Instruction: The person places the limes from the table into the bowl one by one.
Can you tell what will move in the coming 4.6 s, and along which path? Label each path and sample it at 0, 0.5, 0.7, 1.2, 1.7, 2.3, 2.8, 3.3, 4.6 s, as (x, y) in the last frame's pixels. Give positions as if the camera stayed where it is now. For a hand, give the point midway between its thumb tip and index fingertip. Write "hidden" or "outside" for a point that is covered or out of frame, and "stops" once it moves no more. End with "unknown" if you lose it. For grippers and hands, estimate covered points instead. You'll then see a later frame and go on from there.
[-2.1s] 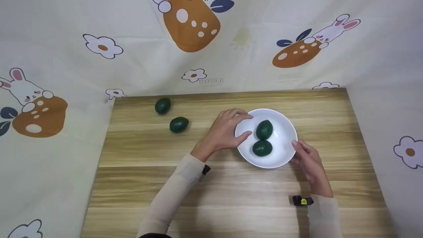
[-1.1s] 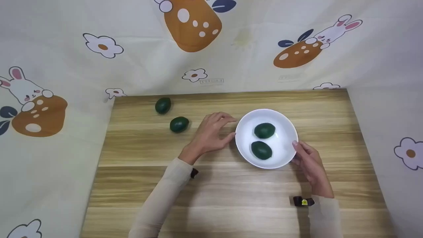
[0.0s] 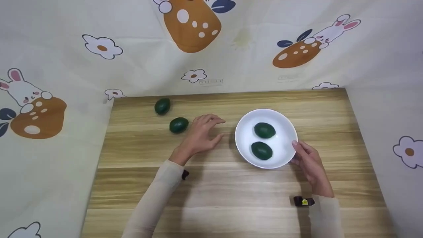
left hand: (221, 130) (217, 131) (215, 131) (212, 130) (205, 129) (194, 127) (186, 126) (183, 126) (181, 127)

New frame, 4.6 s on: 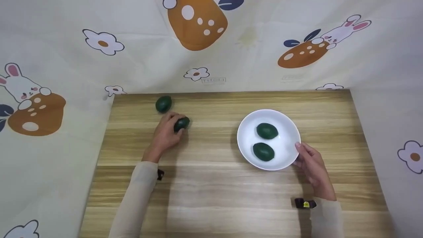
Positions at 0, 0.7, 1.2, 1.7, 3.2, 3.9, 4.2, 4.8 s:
dark green lime: (180, 124) (181, 124) (183, 126) (187, 125) (191, 123) (195, 124) (197, 124) (203, 124)
left hand: (182, 125) (182, 125) (184, 127) (188, 126) (192, 124) (196, 125) (197, 125) (204, 125)

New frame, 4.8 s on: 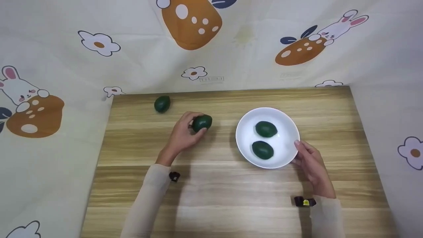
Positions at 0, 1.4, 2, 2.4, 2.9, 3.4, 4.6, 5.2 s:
dark green lime: (202, 123) (221, 125) (227, 126) (237, 128) (244, 130) (245, 132) (253, 135) (256, 139)
left hand: (203, 124) (222, 127) (228, 127) (237, 130) (245, 132) (247, 135) (255, 140) (249, 137)

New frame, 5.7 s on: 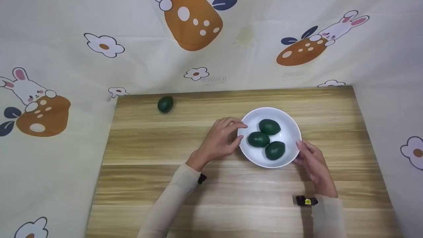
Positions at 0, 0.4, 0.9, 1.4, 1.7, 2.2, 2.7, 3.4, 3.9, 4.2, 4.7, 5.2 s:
left hand: (243, 134) (234, 132) (220, 127) (209, 124) (204, 121) (197, 120) (194, 121) (189, 118) (184, 116) (181, 114) (178, 111) (178, 111)

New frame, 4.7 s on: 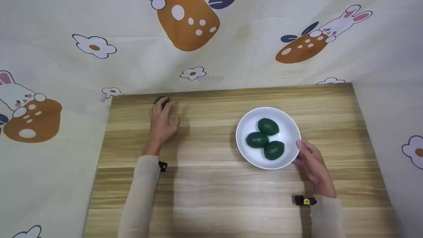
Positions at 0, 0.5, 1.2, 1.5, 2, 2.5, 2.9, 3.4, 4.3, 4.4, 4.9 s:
dark green lime: (161, 103) (161, 103) (161, 103) (162, 102) (161, 103) (161, 104) (162, 105) (163, 107) (171, 110) (172, 110) (177, 112)
left hand: (175, 111) (174, 111) (170, 109) (169, 107) (165, 105) (164, 106) (164, 106) (166, 108) (173, 110) (175, 111) (181, 113)

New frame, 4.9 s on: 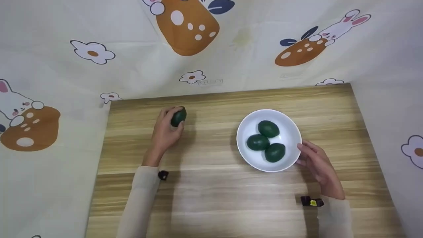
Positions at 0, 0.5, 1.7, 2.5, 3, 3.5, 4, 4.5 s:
dark green lime: (178, 117) (182, 116) (191, 117) (202, 120) (207, 121) (210, 122) (214, 122) (221, 121)
left hand: (181, 117) (185, 116) (194, 118) (205, 121) (209, 122) (213, 122) (216, 123) (223, 121)

